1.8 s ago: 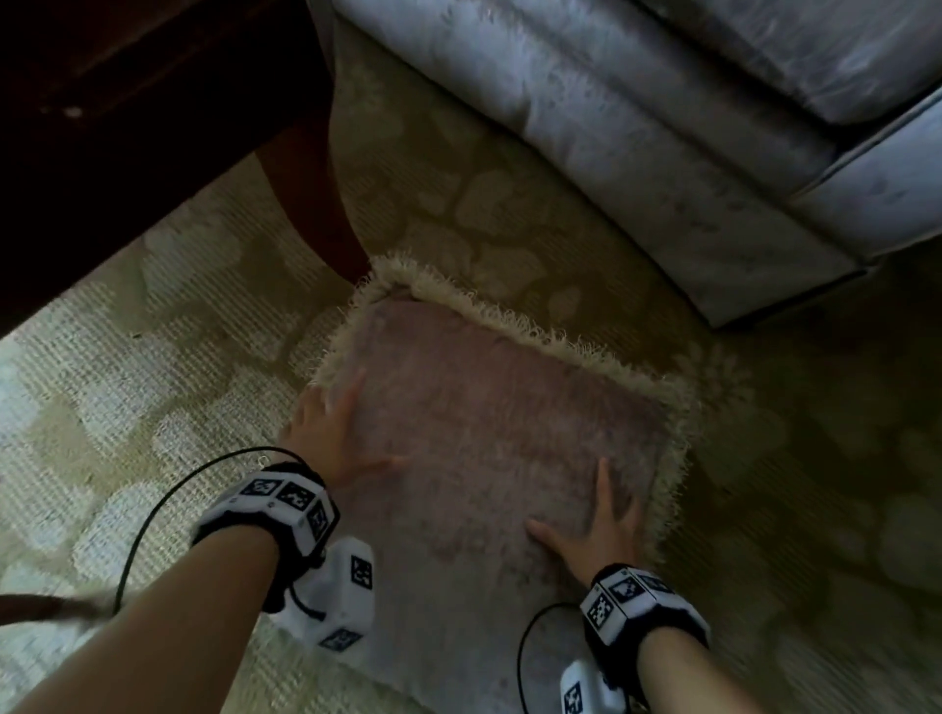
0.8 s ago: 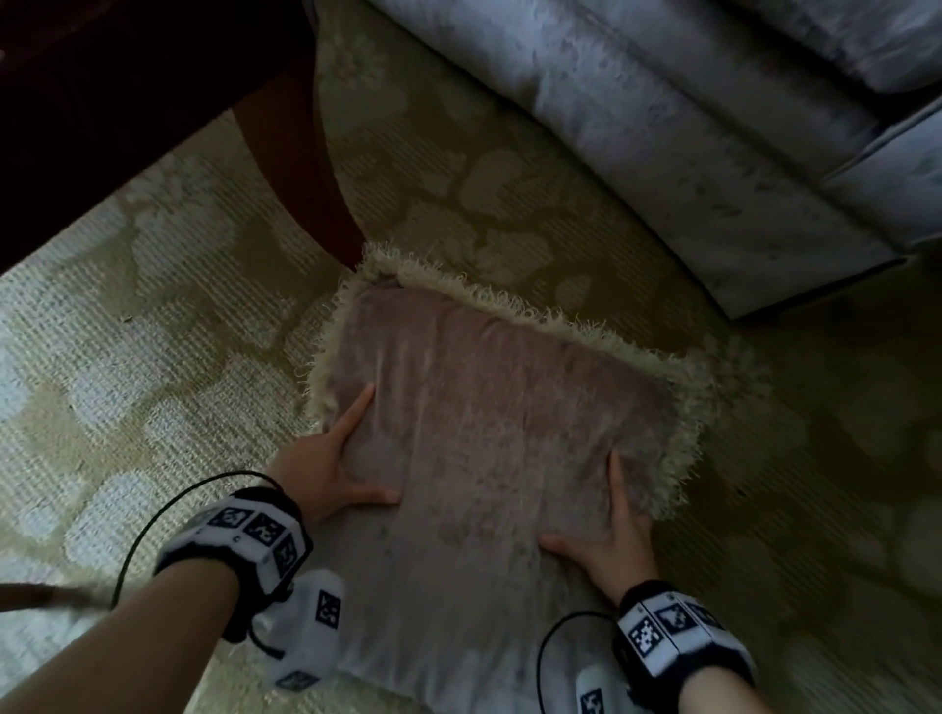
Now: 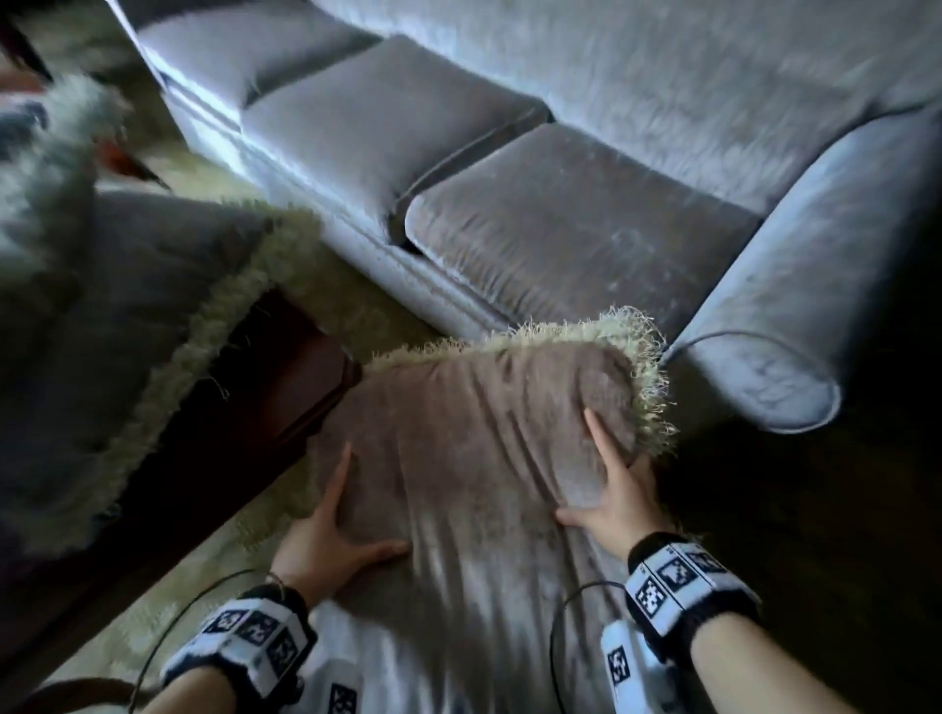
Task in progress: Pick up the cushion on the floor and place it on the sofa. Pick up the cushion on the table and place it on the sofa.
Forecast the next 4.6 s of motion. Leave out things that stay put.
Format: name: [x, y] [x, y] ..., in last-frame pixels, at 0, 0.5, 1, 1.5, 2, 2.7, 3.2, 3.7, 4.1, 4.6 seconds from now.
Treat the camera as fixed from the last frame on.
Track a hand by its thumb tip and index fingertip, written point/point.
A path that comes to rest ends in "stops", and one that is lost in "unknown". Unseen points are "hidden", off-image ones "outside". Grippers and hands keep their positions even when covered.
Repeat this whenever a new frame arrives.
mauve fringed velvet cushion: [486, 530] [598, 215] outside outside [720, 49] [732, 20] outside stops
mottled mauve fringed velvet cushion: [32, 206] [32, 206] [32, 206] [32, 206] [32, 206] [32, 206] [32, 206] [32, 206] [32, 206] outside
left hand: [414, 540]/[350, 438] [487, 216]/[394, 78] outside outside [633, 82]/[630, 17] [658, 39]/outside [392, 4]/outside [3, 84]/outside outside outside
right hand: [548, 515]/[593, 406] [684, 212]/[793, 42] outside [780, 11]/outside [748, 107]/[819, 47] [740, 80]/[802, 29] [458, 2]/outside [89, 95]/[78, 39] outside outside

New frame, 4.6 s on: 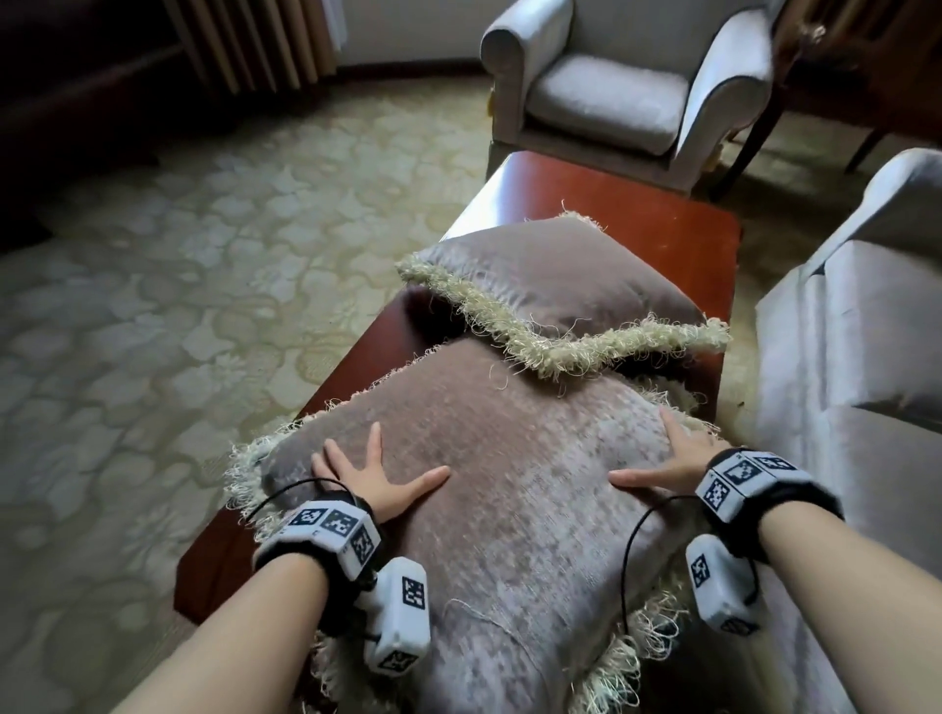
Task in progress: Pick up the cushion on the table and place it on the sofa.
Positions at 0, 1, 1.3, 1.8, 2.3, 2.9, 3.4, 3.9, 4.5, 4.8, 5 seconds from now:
mottled mauve fringed velvet cushion: [493, 508] [481, 515] [462, 527] [391, 589] [723, 395] outside outside outside outside outside outside
left hand: [444, 468]/[370, 419] [395, 513]/[300, 508] [386, 502]/[285, 478] [276, 480]/[119, 403] [517, 318]/[371, 186] outside outside outside outside outside outside
right hand: [600, 481]/[657, 409] [566, 461]/[588, 378] [553, 467]/[560, 361] [510, 504]/[518, 367] [787, 406]/[898, 244] outside unknown

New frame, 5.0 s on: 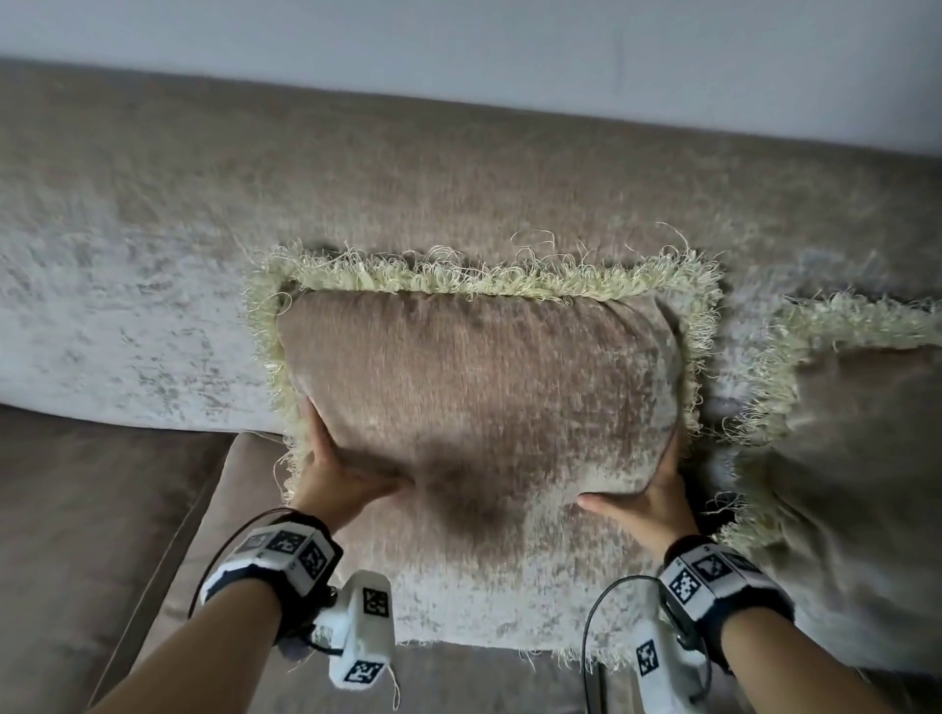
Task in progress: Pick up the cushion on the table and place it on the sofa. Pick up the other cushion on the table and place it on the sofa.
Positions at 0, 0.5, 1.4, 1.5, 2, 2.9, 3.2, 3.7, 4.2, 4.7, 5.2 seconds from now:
mottled mauve fringed velvet cushion: [486, 464] [539, 474] [70, 395] stops
left hand: [421, 493]/[319, 400] [472, 495]/[366, 408] [279, 652]/[94, 637] outside unknown
right hand: [571, 502]/[665, 408] [616, 506]/[709, 415] [435, 542]/[424, 418] [340, 629]/[301, 492] unknown

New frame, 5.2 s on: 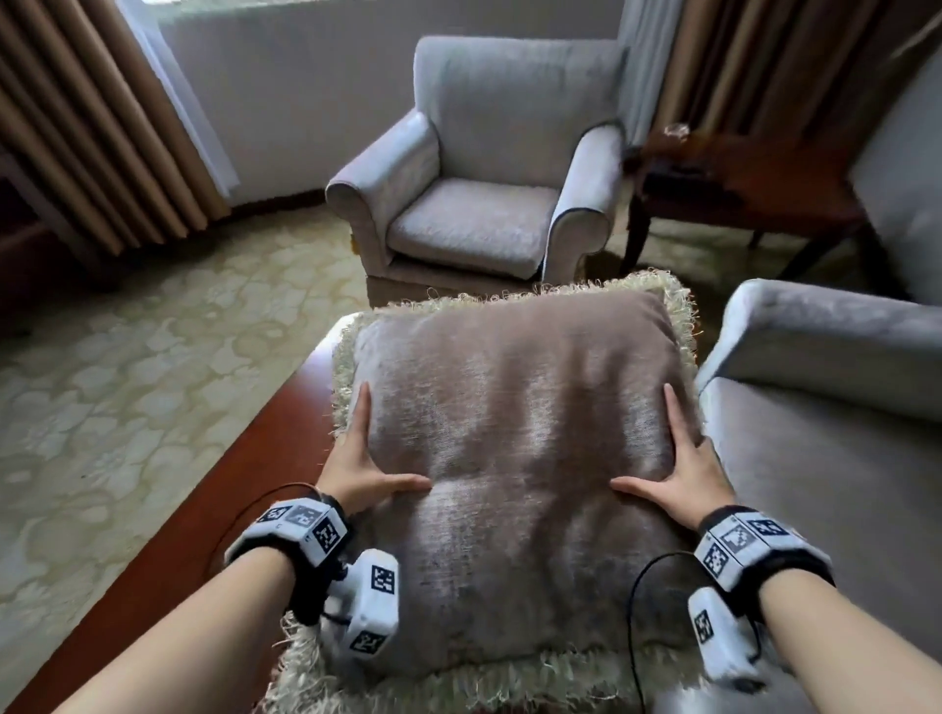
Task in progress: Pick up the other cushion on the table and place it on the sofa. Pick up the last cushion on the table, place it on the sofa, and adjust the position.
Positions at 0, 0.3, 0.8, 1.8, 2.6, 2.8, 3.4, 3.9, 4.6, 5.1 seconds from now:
pinkish fringed velvet cushion: [515, 478] [810, 450] outside outside outside stops
left hand: [430, 480]/[365, 376] [712, 424]/[652, 307] outside outside outside outside [384, 537]/[361, 525] outside outside outside
right hand: [604, 475]/[673, 379] [939, 493]/outside outside outside outside outside [528, 501]/[528, 456] outside outside outside

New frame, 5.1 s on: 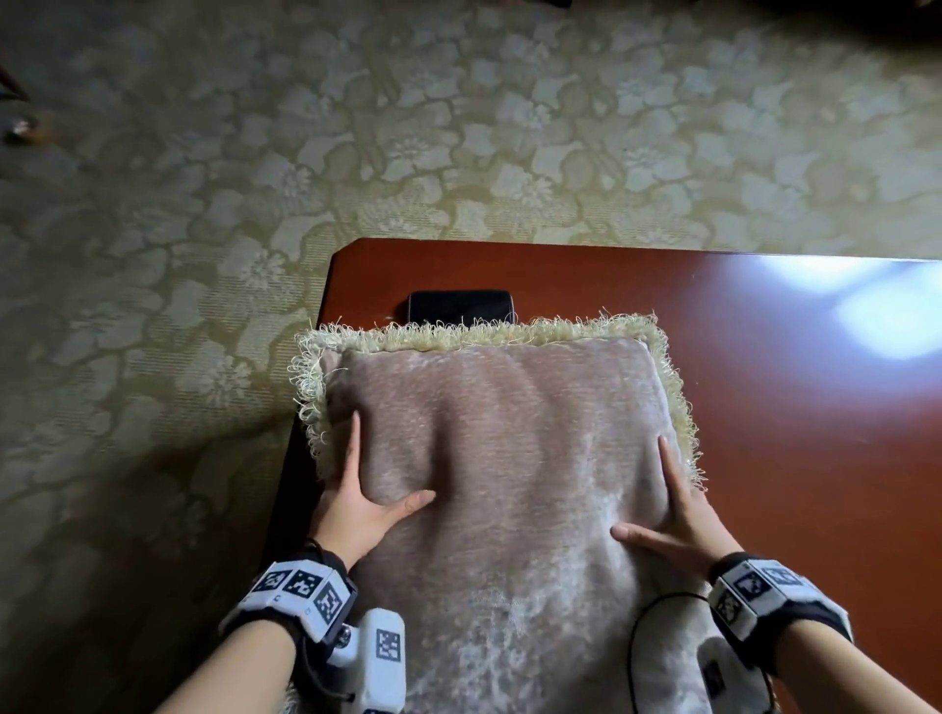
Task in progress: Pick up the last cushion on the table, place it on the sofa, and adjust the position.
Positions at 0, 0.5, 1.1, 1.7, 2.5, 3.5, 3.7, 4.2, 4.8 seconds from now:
pale mauve fringed velvet cushion: [508, 523] [525, 526] outside outside hidden outside outside outside outside
left hand: [433, 492]/[352, 407] [449, 478]/[379, 397] outside unknown
right hand: [611, 526]/[660, 429] [601, 516]/[659, 424] outside unknown

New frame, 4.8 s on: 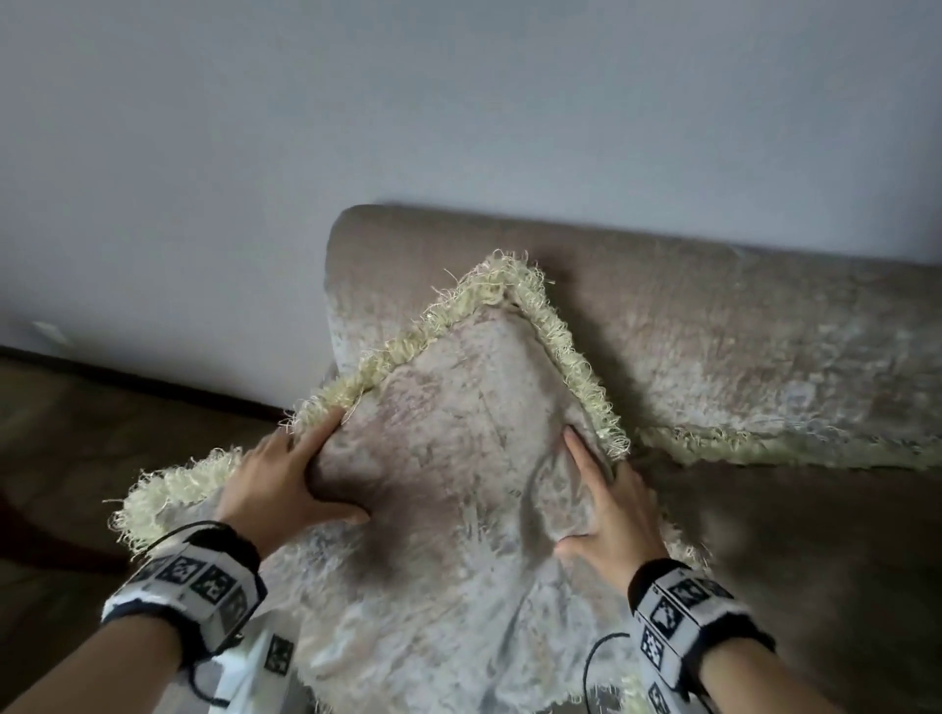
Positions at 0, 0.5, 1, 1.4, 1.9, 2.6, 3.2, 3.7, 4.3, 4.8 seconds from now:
pinkish fringed velvet cushion: [817, 574] [817, 574] [817, 574] [817, 574] [817, 574] [910, 632] [914, 642] outside [890, 568] [851, 533]
pale mauve fringed velvet cushion: [434, 515] [412, 500] [410, 496] [396, 500] [401, 469] stops
left hand: [371, 512]/[341, 408] [346, 526]/[293, 411] [361, 539]/[318, 422] [363, 501]/[299, 408] [700, 540]/[646, 398] [849, 614]/[895, 481] [889, 640]/[914, 503] outside [851, 590]/[757, 434] [807, 597]/[729, 438]
right hand: [548, 541]/[574, 426] [510, 511]/[539, 401] [505, 545]/[548, 428] [544, 540]/[590, 427] [837, 626]/[934, 519] outside outside outside outside [927, 589]/outside

